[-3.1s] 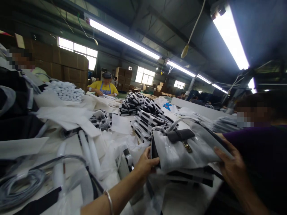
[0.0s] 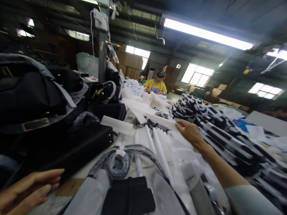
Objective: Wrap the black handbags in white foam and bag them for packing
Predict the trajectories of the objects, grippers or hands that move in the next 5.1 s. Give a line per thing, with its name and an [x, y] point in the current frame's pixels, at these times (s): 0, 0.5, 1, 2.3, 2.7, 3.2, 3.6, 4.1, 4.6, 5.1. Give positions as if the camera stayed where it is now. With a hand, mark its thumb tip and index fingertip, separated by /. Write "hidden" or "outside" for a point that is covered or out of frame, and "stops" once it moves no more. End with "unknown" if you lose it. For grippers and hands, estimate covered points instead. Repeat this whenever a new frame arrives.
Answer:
white rectangular foam pad: [161, 122] outside outside outside outside outside outside outside outside outside
right hand: [177, 125]/[175, 123] outside/[186, 205] outside outside/[166, 194] outside/[159, 191] outside/[165, 199] outside outside outside outside

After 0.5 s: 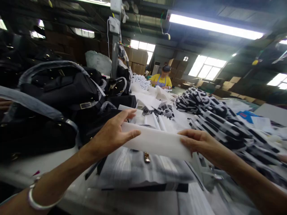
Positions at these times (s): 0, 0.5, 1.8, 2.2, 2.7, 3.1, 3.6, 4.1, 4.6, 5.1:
white rectangular foam pad: [155, 142] [147, 153] [156, 160] [155, 160] [136, 168] [139, 176] [141, 177] [154, 177] [140, 170] [136, 169]
left hand: [141, 130]/[137, 111] [149, 165]/[154, 141] [164, 172]/[161, 155] [158, 173]/[157, 157] [154, 178]/[153, 170] [158, 170]/[162, 166] [158, 172]/[164, 161] [157, 172]/[166, 165] [126, 147]/[126, 146] [121, 167]/[127, 150]
right hand: [179, 138]/[175, 140] [160, 147]/[165, 151] [163, 170]/[167, 149] [162, 169]/[162, 146] [168, 164]/[166, 147] [171, 171]/[166, 156] [168, 176]/[170, 178] [175, 176]/[177, 172] [150, 163]/[148, 162] [134, 163]/[134, 151]

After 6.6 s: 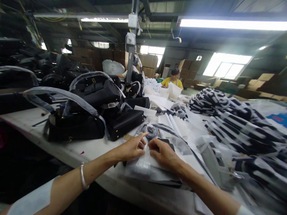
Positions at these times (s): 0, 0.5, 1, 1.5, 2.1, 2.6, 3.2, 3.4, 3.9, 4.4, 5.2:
wrapped black handbag with gold clasp: [155, 164] [155, 164] [155, 164] [155, 164] [155, 164] [155, 164] [155, 164] [155, 164] [160, 154] [159, 153] [156, 154]
white rectangular foam pad: [159, 161] [155, 158] [154, 161] [152, 160] [149, 158] [160, 158] [160, 158] [160, 158] [161, 153] [150, 151] [150, 151]
left hand: [144, 155]/[151, 135] [138, 155]/[140, 153] [139, 156]/[143, 151] [143, 156]/[142, 153] [135, 153]/[135, 148] [147, 188]/[152, 148] [148, 175]/[161, 156] [149, 175]/[157, 153] [136, 143]/[135, 142] [131, 138]/[128, 139] [133, 140]/[128, 145]
right hand: [153, 153]/[150, 150] [156, 175]/[153, 151] [154, 187]/[151, 154] [152, 184]/[149, 152] [150, 184]/[148, 149] [171, 192]/[158, 150] [167, 176]/[161, 152] [172, 179]/[168, 159] [180, 173]/[164, 177] [197, 176]/[198, 170] [153, 175]/[149, 149]

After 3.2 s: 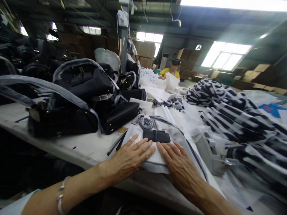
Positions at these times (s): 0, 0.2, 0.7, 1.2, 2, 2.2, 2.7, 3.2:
wrapped black handbag with gold clasp: [155, 150] [155, 150] [155, 147] [153, 146] [150, 147] [150, 147] [150, 147] [152, 143]
white rectangular foam pad: [156, 155] [156, 155] [155, 146] [142, 146] [142, 146] [142, 146] [142, 146] [150, 143]
left hand: [142, 167]/[155, 149] [143, 168]/[151, 146] [129, 137]/[129, 135] [124, 131]/[122, 132] [127, 134]/[122, 139] [125, 139]/[120, 143] [140, 135]/[140, 139] [141, 130]/[140, 131]
right hand: [162, 167]/[156, 145] [167, 170]/[162, 151] [175, 165]/[158, 169] [192, 169]/[193, 162] [147, 167]/[143, 142] [144, 168]/[142, 143] [160, 149]/[161, 140] [165, 133]/[167, 138]

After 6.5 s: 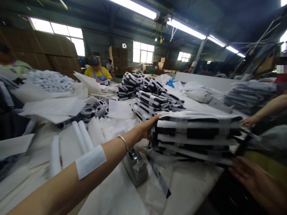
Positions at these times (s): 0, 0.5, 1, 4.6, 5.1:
black handbag in white wrap: [197, 134] [203, 132] [201, 130] [194, 133] [194, 133]
wrapped black handbag with gold clasp: [197, 121] [201, 117] [199, 116] [188, 117] [188, 117]
white rectangular foam pad: [197, 114] [200, 109] hidden hidden hidden
long white wrapping strip: hidden hidden hidden [161, 94] [224, 113]
left hand: [163, 114]/[164, 125] [180, 119]/[183, 129] [171, 113]/[170, 121] unknown
right hand: [238, 156]/[238, 154] [210, 144]/[218, 139] [199, 164]/[205, 160] [176, 70]/[176, 70] outside

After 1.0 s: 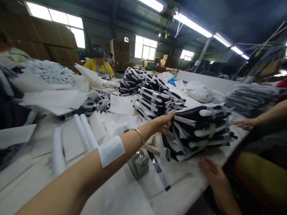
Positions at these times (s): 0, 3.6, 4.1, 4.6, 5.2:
wrapped black handbag with gold clasp: [202, 115] [195, 114] stops
long white wrapping strip: hidden [166, 91] [230, 113] hidden hidden
right hand: [197, 161]/[202, 157] [185, 67]/[184, 67] outside unknown

